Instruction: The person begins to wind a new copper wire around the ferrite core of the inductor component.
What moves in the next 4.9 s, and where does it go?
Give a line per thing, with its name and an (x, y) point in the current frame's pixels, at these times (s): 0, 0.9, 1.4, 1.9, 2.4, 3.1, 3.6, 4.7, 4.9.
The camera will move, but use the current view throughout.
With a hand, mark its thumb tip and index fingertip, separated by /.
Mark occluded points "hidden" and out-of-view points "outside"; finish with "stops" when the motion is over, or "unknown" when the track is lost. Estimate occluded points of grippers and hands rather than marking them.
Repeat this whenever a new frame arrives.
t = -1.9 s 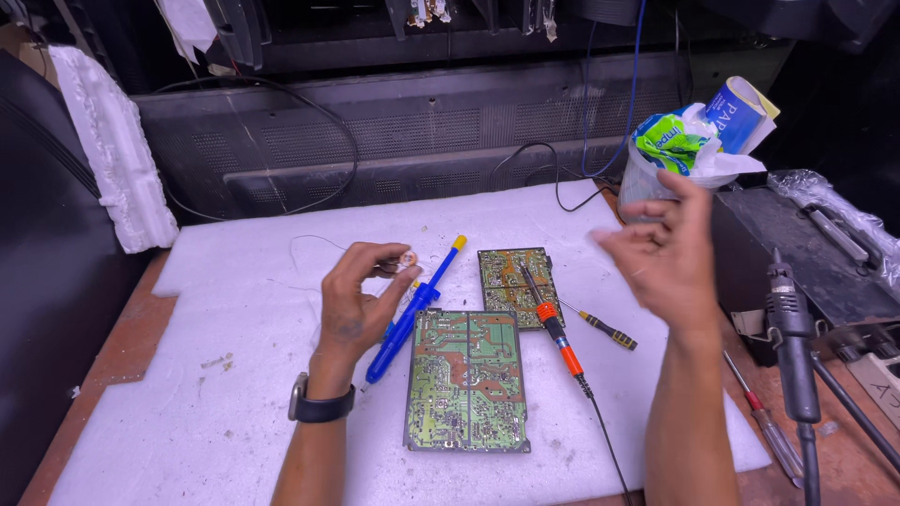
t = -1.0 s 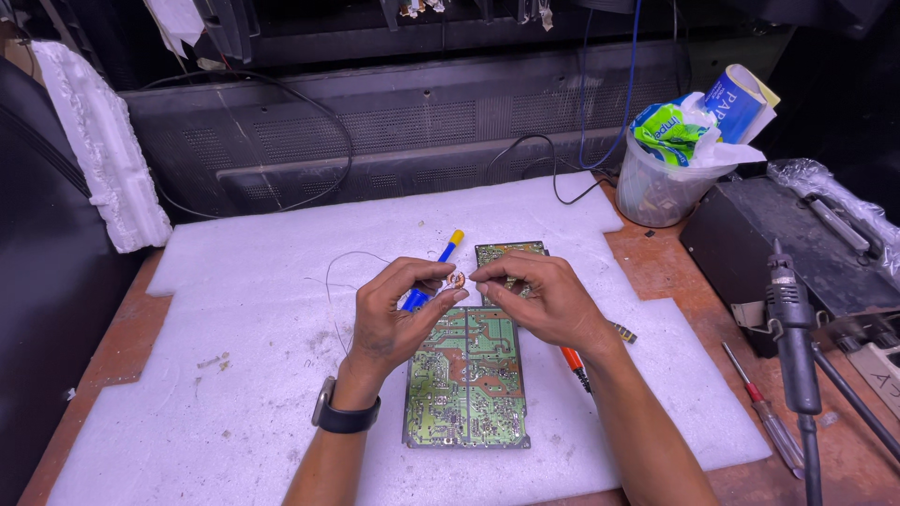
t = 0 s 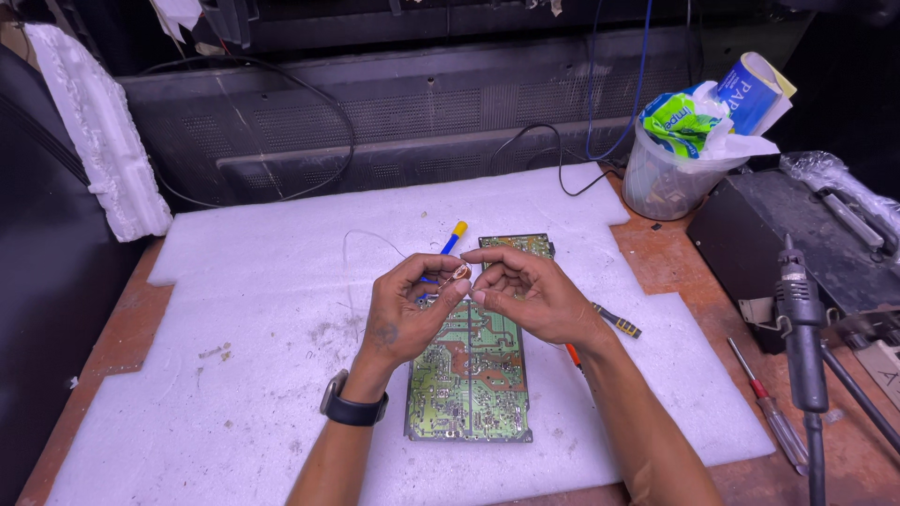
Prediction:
small ring-shaped ferrite inductor: (461, 273) (460, 350) (467, 357) (466, 357) (468, 366) (456, 368) (465, 373) stops
thin copper wire: (366, 235) (476, 361) (485, 367) (483, 366) (481, 370) (604, 340) (488, 374) (479, 378) (478, 376)
left hand: (472, 286)/(461, 265) (467, 359)/(462, 339) (476, 369)/(470, 347) (474, 368)/(468, 346) (479, 378)/(470, 354) (462, 377)/(459, 362) (473, 384)/(465, 363) stops
right hand: (476, 296)/(465, 256) (474, 369)/(476, 333) (469, 372)/(471, 338) (480, 369)/(482, 341) (476, 364)/(471, 354) (807, 260)/(795, 286) (523, 403)/(503, 379) (482, 378)/(470, 375) (477, 380)/(474, 366)

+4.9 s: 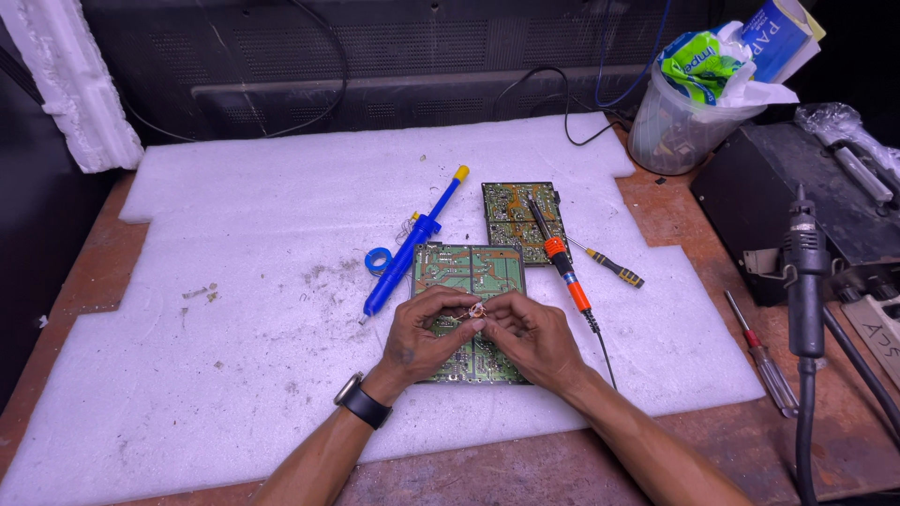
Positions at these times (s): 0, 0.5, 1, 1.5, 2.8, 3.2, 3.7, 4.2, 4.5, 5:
small ring-shaped ferrite inductor: (477, 311) (473, 311) (460, 305) (472, 307) (476, 314) (474, 315) (462, 304) (410, 263) (448, 287) (472, 306)
thin copper wire: (487, 316) (486, 314) (603, 297) (497, 312) (486, 317) (539, 306) (602, 307) (332, 304) (345, 319) (355, 311)
left hand: (483, 323)/(476, 298) (484, 322)/(474, 303) (467, 316)/(464, 298) (480, 317)/(471, 295) (486, 324)/(477, 304) (484, 323)/(477, 307) (467, 314)/(465, 296) (405, 268)/(408, 258) (454, 301)/(448, 281) (480, 325)/(472, 301)
right hand: (485, 322)/(482, 308) (486, 316)/(486, 314) (858, 224)/(826, 247) (519, 355)/(517, 326) (482, 319)/(486, 317) (627, 289)/(601, 292) (765, 237)/(756, 278) (721, 249)/(718, 263) (703, 273)/(733, 282) (553, 346)/(551, 324)

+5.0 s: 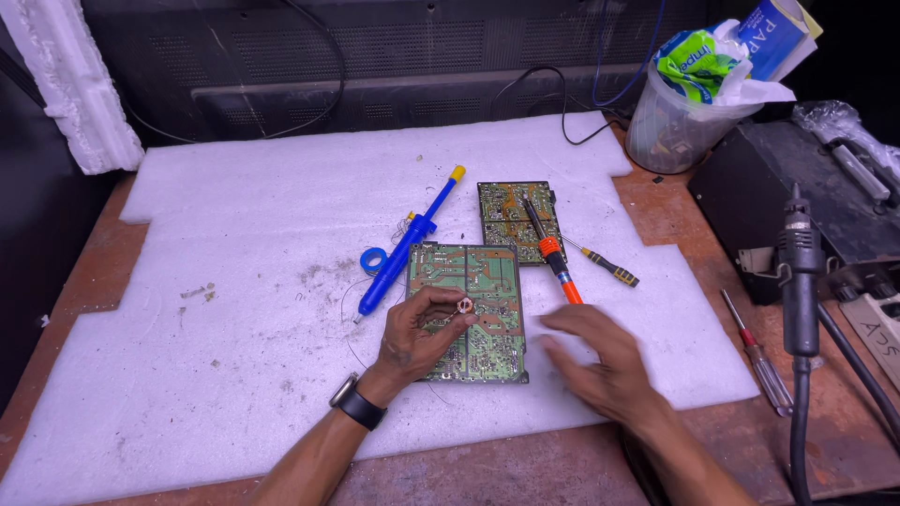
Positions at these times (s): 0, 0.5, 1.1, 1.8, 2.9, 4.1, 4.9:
thin copper wire: (347, 309) (472, 301) (472, 306) (476, 296) (471, 292) (480, 306) (490, 295)
left hand: (472, 323)/(464, 300) (470, 308)/(458, 287) (468, 312)/(466, 289) (461, 305)/(470, 283) (468, 310)/(463, 280) (473, 317)/(469, 297) (477, 326)/(472, 302)
right hand: (544, 345)/(542, 322) (472, 300)/(469, 291) (470, 308)/(467, 290) (478, 295)/(472, 280) (468, 305)/(469, 288) (482, 306)/(475, 300) (477, 303)/(470, 300)

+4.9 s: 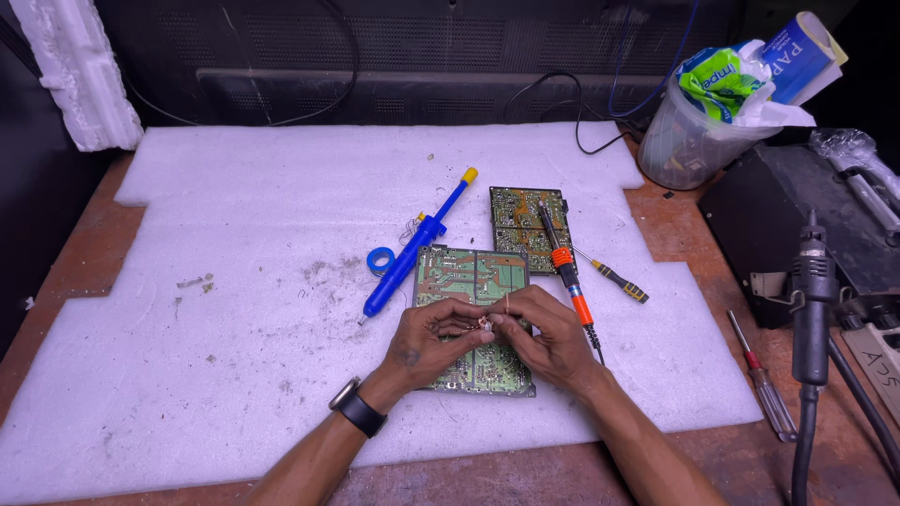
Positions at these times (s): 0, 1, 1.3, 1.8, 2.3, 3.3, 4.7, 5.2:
thin copper wire: (505, 305) (508, 305) (509, 307) (505, 311) (501, 323) (510, 300) (517, 295) (503, 301)
right hand: (493, 313)/(486, 310) (500, 331)/(510, 341) (493, 326)/(511, 339) (498, 306)/(507, 321) (498, 329)/(506, 324) (514, 307)/(510, 298) (533, 294)/(524, 290) (503, 313)/(499, 300)

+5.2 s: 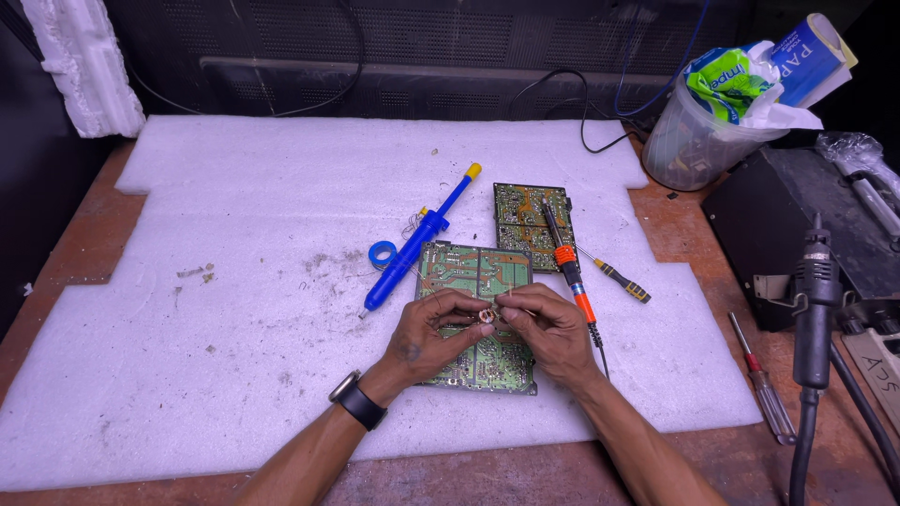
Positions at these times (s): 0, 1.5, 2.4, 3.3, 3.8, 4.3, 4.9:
thin copper wire: (506, 298) (502, 307) (509, 305) (515, 301) (520, 292) (510, 298) (491, 310)
right hand: (506, 310)/(502, 297) (510, 319)/(508, 328) (516, 305)/(529, 307) (504, 314)/(496, 308) (542, 297)/(533, 277) (516, 299)/(507, 284) (489, 313)/(487, 304)

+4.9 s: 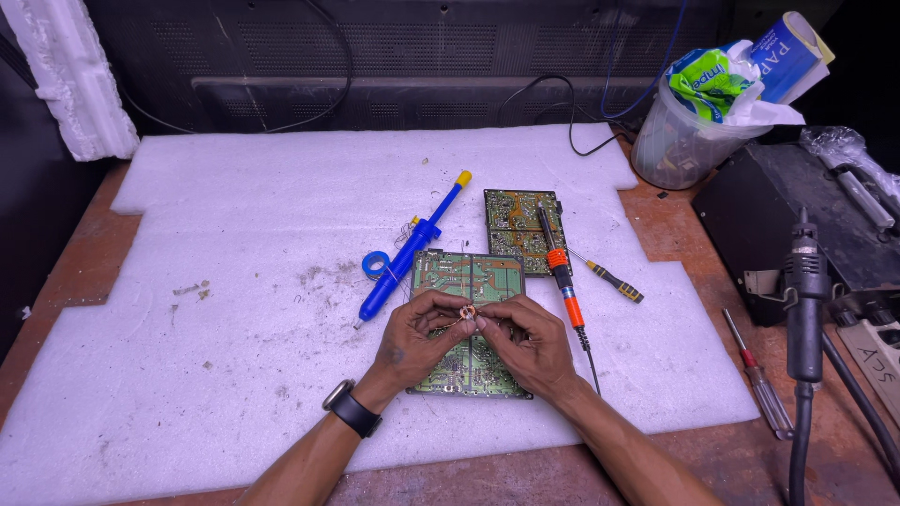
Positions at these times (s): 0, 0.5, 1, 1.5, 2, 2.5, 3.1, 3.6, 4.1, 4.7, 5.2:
small ring-shaped ferrite inductor: (468, 312) (455, 301) (472, 314) (477, 327) (465, 306) (471, 313) (446, 291) (463, 306) (470, 319) (471, 329) (471, 328)
thin copper wire: (482, 316) (491, 314) (502, 325) (514, 309) (480, 312) (487, 317) (495, 314) (499, 292) (503, 300) (504, 322) (500, 317)
left hand: (476, 325)/(468, 300) (464, 312)/(462, 291) (477, 328)/(468, 307) (484, 335)/(482, 316) (470, 318)/(464, 296) (477, 325)/(473, 301) (451, 301)/(447, 282) (472, 319)/(463, 297) (477, 328)/(469, 308) (481, 336)/(477, 320) (478, 336)/(476, 317)
right hand: (480, 320)/(478, 311) (508, 321)/(531, 347) (509, 328)/(507, 296) (493, 327)/(484, 319) (482, 324)/(475, 302) (494, 321)/(491, 332) (515, 320)/(518, 331) (550, 284)/(556, 266) (505, 313)/(510, 276) (484, 329)/(477, 328) (482, 327)/(480, 331)

